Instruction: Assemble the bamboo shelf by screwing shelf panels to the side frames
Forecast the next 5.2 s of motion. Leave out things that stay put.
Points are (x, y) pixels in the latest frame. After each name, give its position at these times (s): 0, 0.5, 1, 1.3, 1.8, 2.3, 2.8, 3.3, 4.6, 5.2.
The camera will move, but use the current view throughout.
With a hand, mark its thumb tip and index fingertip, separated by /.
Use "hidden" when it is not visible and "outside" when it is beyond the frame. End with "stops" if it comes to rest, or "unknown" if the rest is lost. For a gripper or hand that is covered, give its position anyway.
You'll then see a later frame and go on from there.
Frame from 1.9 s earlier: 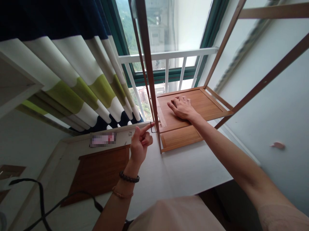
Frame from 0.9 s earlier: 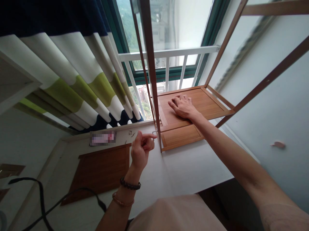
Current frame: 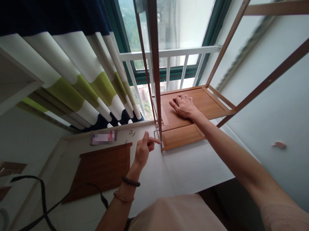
left hand: (147, 132)/(159, 144) (139, 121)/(157, 122) (144, 127)/(156, 129) (139, 122)/(156, 123) (143, 128)/(158, 133) (141, 129)/(157, 141) (141, 124)/(157, 122) (142, 127)/(157, 128) (144, 140)/(160, 144) (140, 135)/(157, 133)

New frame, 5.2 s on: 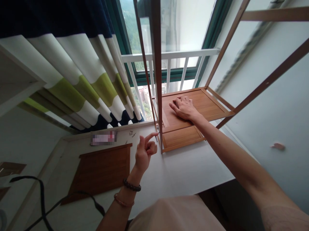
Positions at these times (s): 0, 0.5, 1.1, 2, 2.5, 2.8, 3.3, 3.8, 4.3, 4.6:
small metal hex key: (156, 136) (155, 130) (156, 132) (157, 134) (156, 132) (154, 131) (155, 135) (155, 129) stops
left hand: (141, 135)/(158, 134) (142, 128)/(157, 124) (140, 129)/(158, 126) (140, 134)/(159, 134) (145, 131)/(157, 134) (146, 122)/(159, 125) (148, 138)/(161, 143) (144, 131)/(158, 128) (145, 127)/(158, 131) (142, 124)/(158, 124)

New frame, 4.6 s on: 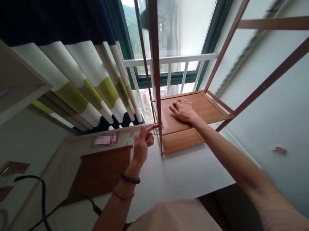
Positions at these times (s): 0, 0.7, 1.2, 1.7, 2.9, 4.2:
small metal hex key: (154, 132) (154, 131) (156, 135) stops
left hand: (142, 126)/(158, 126) (144, 124)/(157, 122) (146, 133)/(158, 136) (145, 141)/(159, 147) (142, 137)/(159, 134) (139, 137)/(158, 137)

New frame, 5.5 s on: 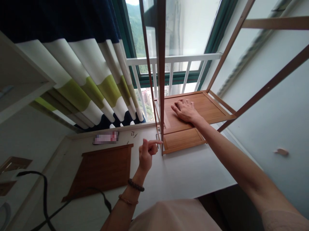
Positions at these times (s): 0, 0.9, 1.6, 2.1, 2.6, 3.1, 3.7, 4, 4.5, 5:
small metal hex key: (157, 137) (156, 131) (156, 131) (156, 131) (157, 132) (157, 135) (156, 132) stops
left hand: (144, 140)/(161, 141) (143, 125)/(158, 125) (145, 129)/(159, 125) (146, 127)/(158, 126) (144, 128)/(158, 130) (144, 135)/(160, 140) (145, 124)/(159, 129) (142, 124)/(158, 125) (143, 124)/(159, 123) (145, 127)/(158, 128)

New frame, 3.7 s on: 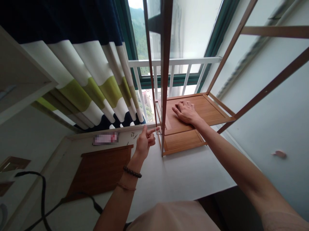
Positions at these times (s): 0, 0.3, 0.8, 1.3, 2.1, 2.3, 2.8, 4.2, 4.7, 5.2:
left hand: (147, 124)/(160, 130) (145, 124)/(160, 126) (145, 124)/(160, 124) (146, 128)/(159, 129) (147, 125)/(161, 123) (147, 139)/(162, 140) (145, 129)/(160, 125) (148, 139)/(162, 141) (147, 138)/(163, 142) (143, 130)/(160, 133)

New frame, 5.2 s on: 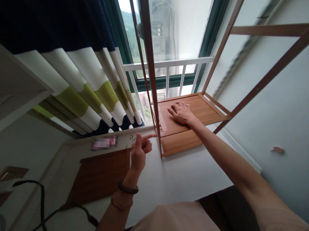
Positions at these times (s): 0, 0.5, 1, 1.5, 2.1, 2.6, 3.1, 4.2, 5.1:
left hand: (139, 133)/(156, 135) (137, 126)/(155, 127) (140, 131)/(155, 130) (141, 132)/(154, 135) (142, 133)/(156, 135) (145, 141)/(159, 147) (138, 128)/(156, 129) (143, 134)/(156, 136) (147, 138)/(160, 137)

